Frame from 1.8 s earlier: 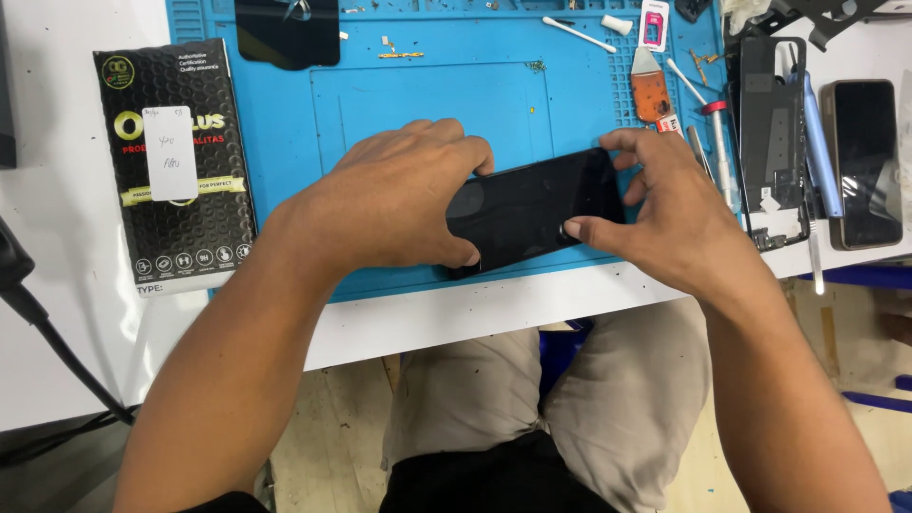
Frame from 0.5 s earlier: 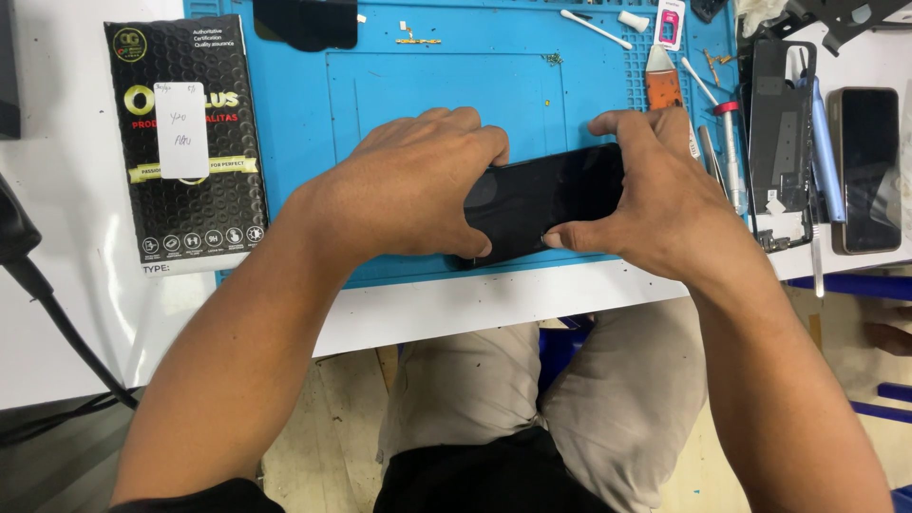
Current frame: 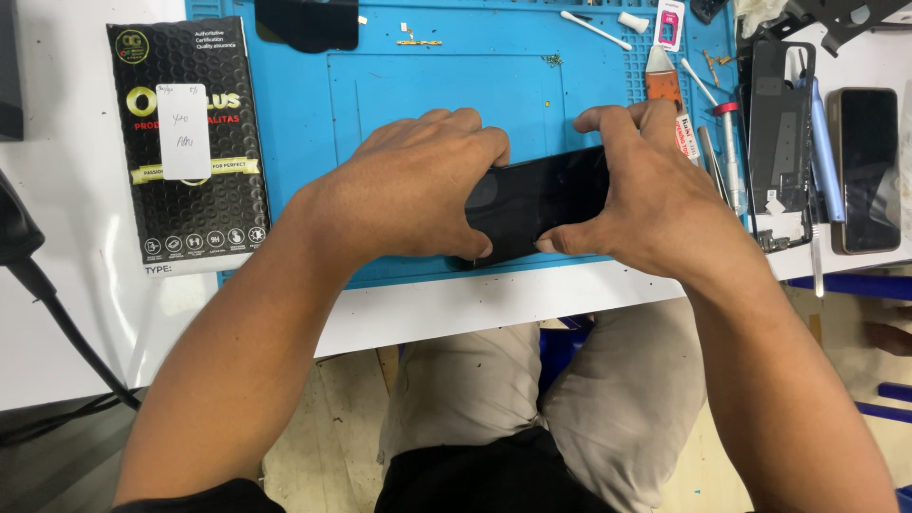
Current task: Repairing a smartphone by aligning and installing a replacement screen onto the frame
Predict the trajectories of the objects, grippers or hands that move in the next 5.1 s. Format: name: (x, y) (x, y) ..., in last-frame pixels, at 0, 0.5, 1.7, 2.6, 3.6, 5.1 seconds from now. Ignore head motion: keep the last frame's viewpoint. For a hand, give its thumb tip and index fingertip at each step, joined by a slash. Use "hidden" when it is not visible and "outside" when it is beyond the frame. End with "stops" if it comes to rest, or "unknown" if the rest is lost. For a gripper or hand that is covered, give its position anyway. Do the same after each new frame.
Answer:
left hand: (479, 254)/(494, 172) (541, 228)/(521, 163) (549, 230)/(535, 162) (548, 225)/(536, 162) (550, 229)/(534, 159) (529, 245)/(535, 161)
right hand: (546, 253)/(582, 124) (682, 299)/(680, 285) (656, 313)/(655, 308) (636, 310)/(635, 311) stops

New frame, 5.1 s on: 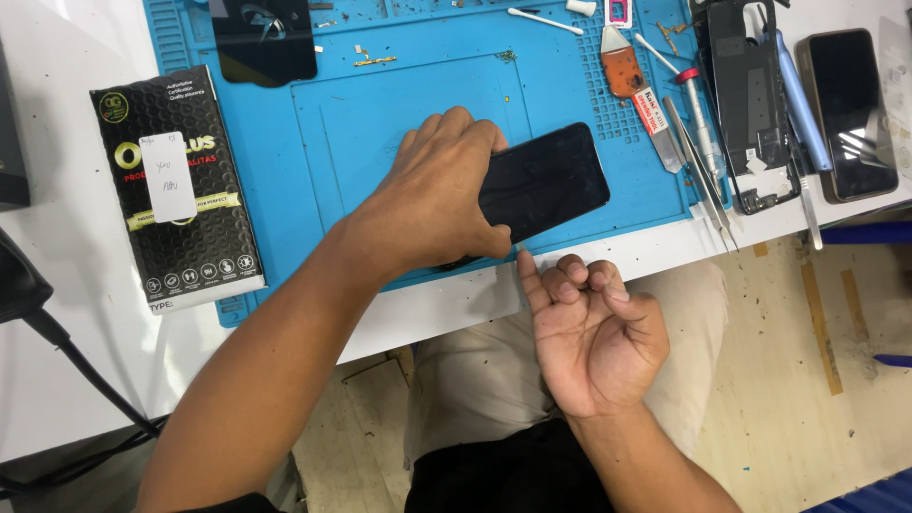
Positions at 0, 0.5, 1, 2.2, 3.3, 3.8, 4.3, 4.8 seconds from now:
left hand: (504, 240)/(499, 159) (515, 225)/(498, 160) (515, 222)/(500, 155) (514, 222)/(499, 154) (521, 233)/(498, 154) (520, 234)/(499, 154) (499, 237)/(500, 156) (491, 235)/(504, 157)
right hand: (612, 290)/(606, 293) (615, 289)/(608, 292) (617, 291)/(611, 291) (614, 284)/(604, 288) (613, 285)/(604, 288) (614, 286)/(601, 288) (614, 288)/(601, 289) (568, 264)/(584, 261)

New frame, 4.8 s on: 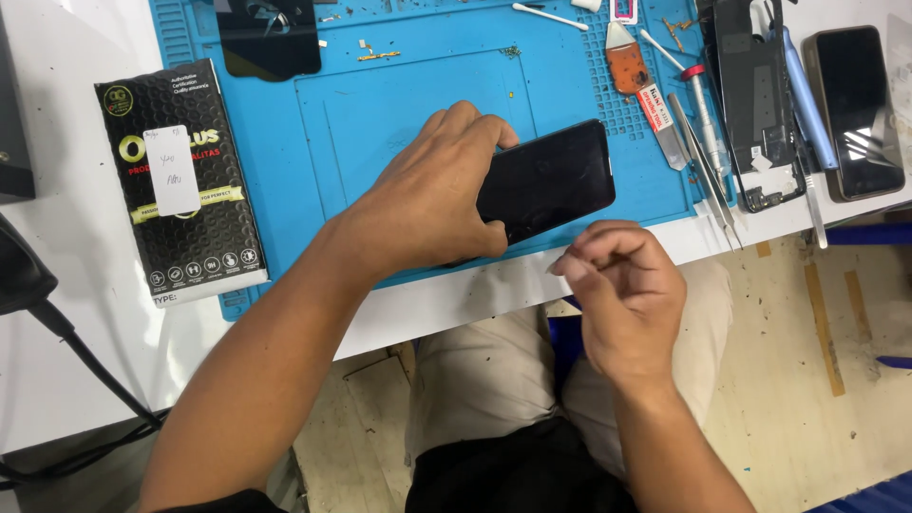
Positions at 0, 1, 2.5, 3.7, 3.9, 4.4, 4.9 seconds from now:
black smartphone with replacement screen: (506, 194) (501, 197) (506, 204) (509, 213) stops
left hand: (495, 232)/(509, 154) (492, 232)/(508, 155) (495, 241)/(512, 163) (495, 241)/(520, 167) (498, 240)/(519, 168) (488, 238)/(510, 177) (484, 240)/(517, 168)
right hand: (573, 262)/(589, 259) (541, 226)/(574, 244) (602, 136)/(585, 115) (537, 165)/(548, 186) (523, 167)/(567, 181) (509, 172)/(544, 186) (578, 140)/(539, 170)

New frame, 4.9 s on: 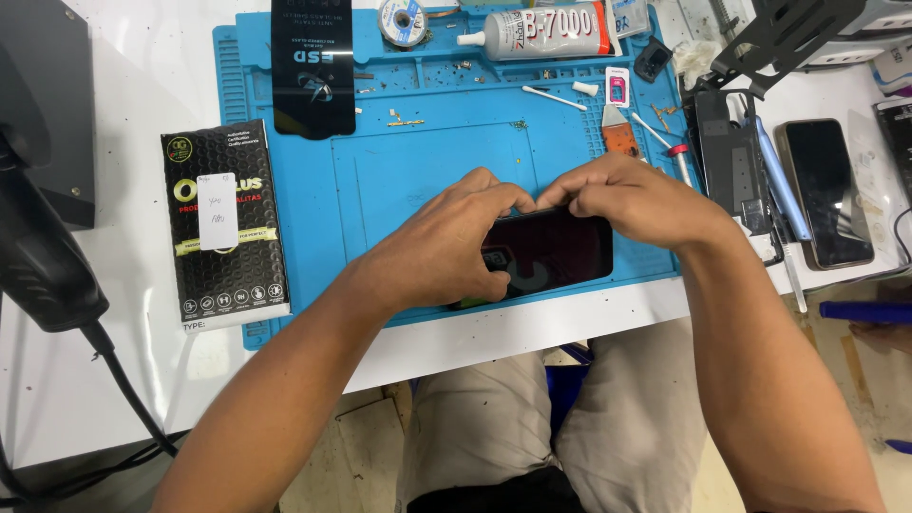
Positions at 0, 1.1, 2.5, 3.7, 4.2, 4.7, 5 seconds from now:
black smartphone with replacement screen: (514, 258) (516, 252) (519, 256) (552, 218) (519, 235) (516, 245) (512, 249)
left hand: (494, 282)/(525, 221) (506, 282)/(530, 212) (508, 282)/(530, 207) (529, 190)/(559, 169) (516, 205)/(528, 225) (546, 312)/(541, 188) (532, 299)/(553, 204)
right hand: (580, 200)/(545, 223) (615, 204)/(584, 195) (581, 218)/(571, 205) (544, 277)/(547, 256) (613, 266)/(608, 219) (615, 289)/(608, 243) (633, 286)/(618, 256)

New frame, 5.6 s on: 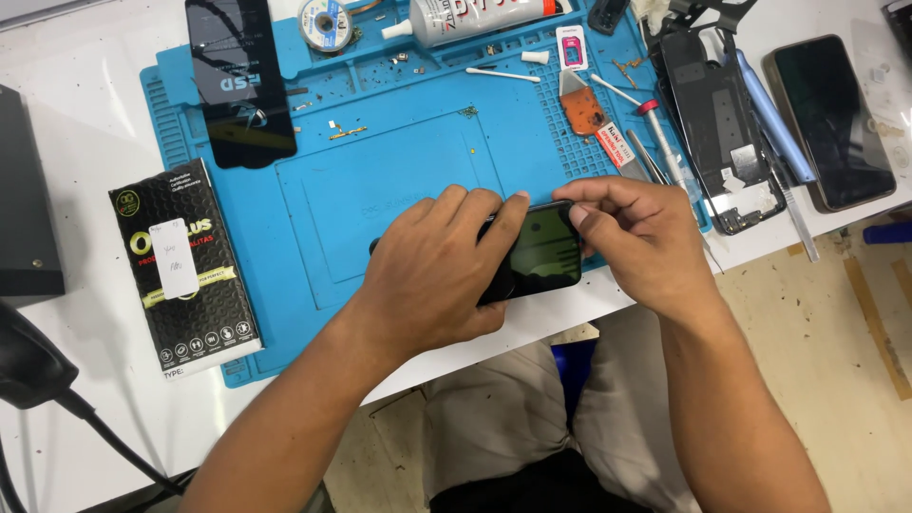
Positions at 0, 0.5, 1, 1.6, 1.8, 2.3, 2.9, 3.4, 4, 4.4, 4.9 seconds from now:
left hand: (493, 295)/(519, 202) (496, 302)/(517, 204) (497, 303)/(515, 209) (493, 301)/(513, 209) (492, 299)/(513, 209) (502, 302)/(498, 201) (506, 293)/(491, 192) (509, 294)/(493, 190) (501, 256)/(492, 191) (511, 235)/(493, 188) (513, 234)/(498, 192)
right hand: (579, 210)/(557, 197) (569, 209)/(552, 204) (557, 214)/(550, 216) (573, 210)/(550, 205) (579, 208)/(554, 202) (616, 206)/(608, 191) (681, 260)/(670, 258) (685, 267)/(667, 260) (679, 272)/(664, 265) (673, 268)/(658, 261) (667, 262)/(656, 258)

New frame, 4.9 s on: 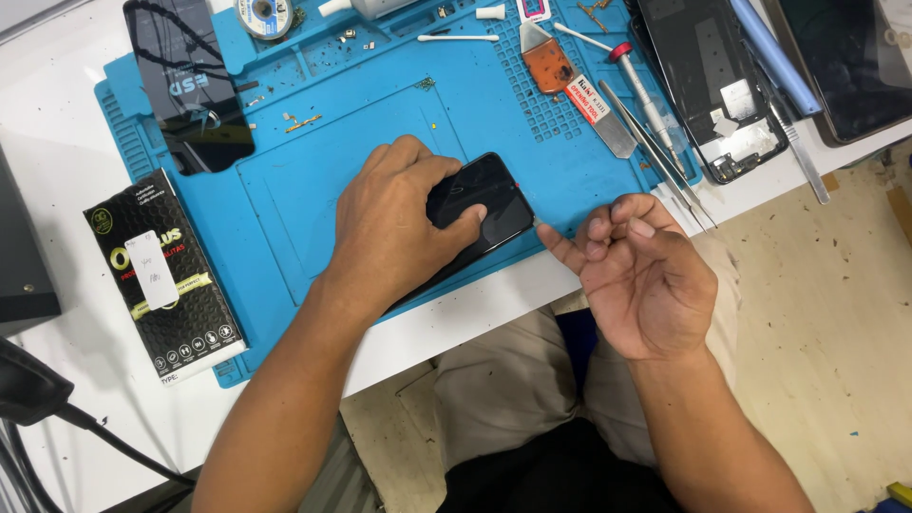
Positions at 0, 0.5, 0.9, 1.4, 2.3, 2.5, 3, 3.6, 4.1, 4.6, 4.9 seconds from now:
left hand: (478, 211)/(459, 168) (477, 213)/(456, 169) (482, 216)/(453, 174) (489, 214)/(451, 169) (499, 214)/(456, 164) (499, 212)/(455, 164) (506, 216)/(460, 169) (496, 195)/(462, 170) (504, 190)/(459, 170) (514, 198)/(463, 171) (515, 205)/(464, 173)
right hand: (633, 227)/(620, 224) (630, 232)/(617, 229) (632, 235)/(618, 231) (636, 244)/(619, 238) (640, 245)/(622, 237) stops

